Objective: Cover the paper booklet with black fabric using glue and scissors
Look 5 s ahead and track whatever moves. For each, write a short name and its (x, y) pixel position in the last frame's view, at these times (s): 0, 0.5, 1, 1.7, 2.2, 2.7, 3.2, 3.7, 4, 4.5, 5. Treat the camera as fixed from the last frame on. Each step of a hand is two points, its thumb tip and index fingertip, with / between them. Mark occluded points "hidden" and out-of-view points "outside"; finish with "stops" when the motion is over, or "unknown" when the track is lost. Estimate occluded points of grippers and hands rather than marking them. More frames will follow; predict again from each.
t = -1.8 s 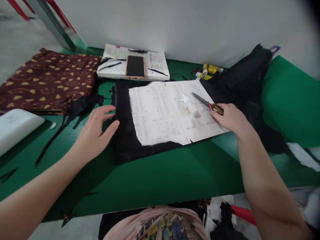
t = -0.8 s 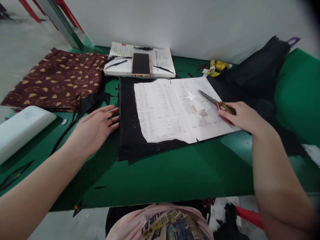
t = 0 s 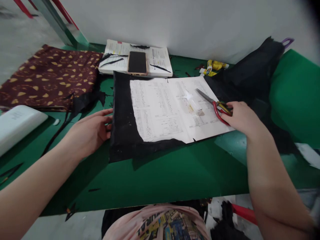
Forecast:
scissors with red and yellow handles: (215, 104) (226, 92) (193, 113) (192, 137) (192, 138) (193, 138) (193, 138) (194, 134) (190, 136) (185, 137) (186, 139)
left hand: (114, 119)/(118, 110) (148, 157)/(152, 145) (169, 143)/(177, 148) (164, 145)/(169, 143) (162, 144)/(171, 148) (163, 144)/(171, 151) (162, 145)/(170, 151) (164, 144)/(173, 151) (165, 145)/(172, 151) (167, 145)/(175, 150) (167, 144)/(174, 147)
right hand: (220, 114)/(226, 106) (224, 105)/(228, 101) (191, 129)/(195, 115) (200, 143)/(198, 135) (199, 145)/(201, 138) (198, 145)/(201, 138) (200, 144)/(203, 139) (198, 149)/(199, 132) (195, 145)/(196, 131) (191, 146)/(192, 133) (191, 148)/(192, 136)

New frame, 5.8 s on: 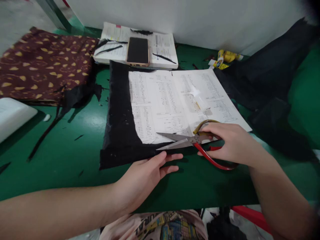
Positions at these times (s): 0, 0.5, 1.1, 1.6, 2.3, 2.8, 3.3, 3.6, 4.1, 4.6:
scissors with red and yellow handles: (194, 139) (194, 141) (194, 142) (193, 140) (191, 141) (191, 141) (191, 141) (192, 141) (192, 140) (203, 120)
left hand: (168, 150)/(176, 159) (167, 149)/(176, 157) (166, 150)/(175, 160) (168, 150)/(176, 159) (166, 151)/(176, 160) (167, 151)/(176, 160) (168, 150)/(176, 160) (167, 150)/(176, 159) (167, 150)/(176, 159) (156, 152)/(161, 167)
right hand: (201, 150)/(201, 135) (200, 153)/(203, 140) (202, 151)/(205, 142) (198, 153)/(201, 138) (196, 152)/(199, 138) (198, 150)/(199, 138) (199, 148)/(201, 140) (203, 144)/(203, 140) (197, 152)/(200, 138) (202, 133)/(208, 122)

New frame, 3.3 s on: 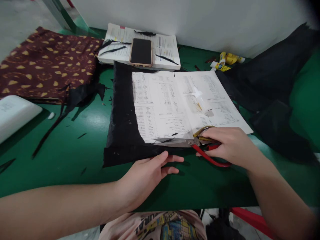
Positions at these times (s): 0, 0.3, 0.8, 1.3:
scissors with red and yellow handles: (193, 142) (193, 142) (193, 140) (205, 121)
left hand: (170, 149)/(177, 160) (169, 150)/(178, 159) (168, 150)/(177, 159) (158, 152)/(163, 166)
right hand: (201, 149)/(202, 141) (204, 145)/(205, 140) (198, 153)/(201, 139) (203, 134)/(210, 123)

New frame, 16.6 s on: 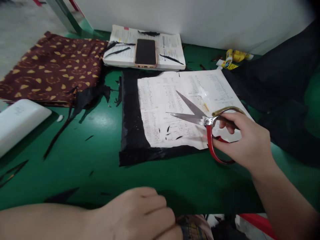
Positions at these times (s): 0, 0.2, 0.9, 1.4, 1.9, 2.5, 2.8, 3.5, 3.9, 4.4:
scissors with red and yellow handles: (208, 121) (210, 118) (202, 129) (196, 142) (190, 149) (187, 149) (187, 145) (180, 143) (185, 146) (181, 149)
left hand: (172, 229)/(168, 237) (148, 160)/(147, 153) (147, 151)/(144, 150) (147, 151)/(147, 151) (145, 149)/(144, 152) (142, 148)/(142, 154) (143, 149)/(140, 153) (138, 149)/(137, 154) (137, 150)/(136, 154) (138, 149)/(133, 156)
right hand: (214, 135)/(217, 119) (212, 134)/(218, 117) (205, 140)/(208, 124) (204, 151)/(204, 133) (201, 156)/(201, 143) (198, 154)/(201, 145) (198, 151)/(197, 138) (195, 150)/(191, 135) (196, 152)/(194, 138) (195, 156)/(192, 141)

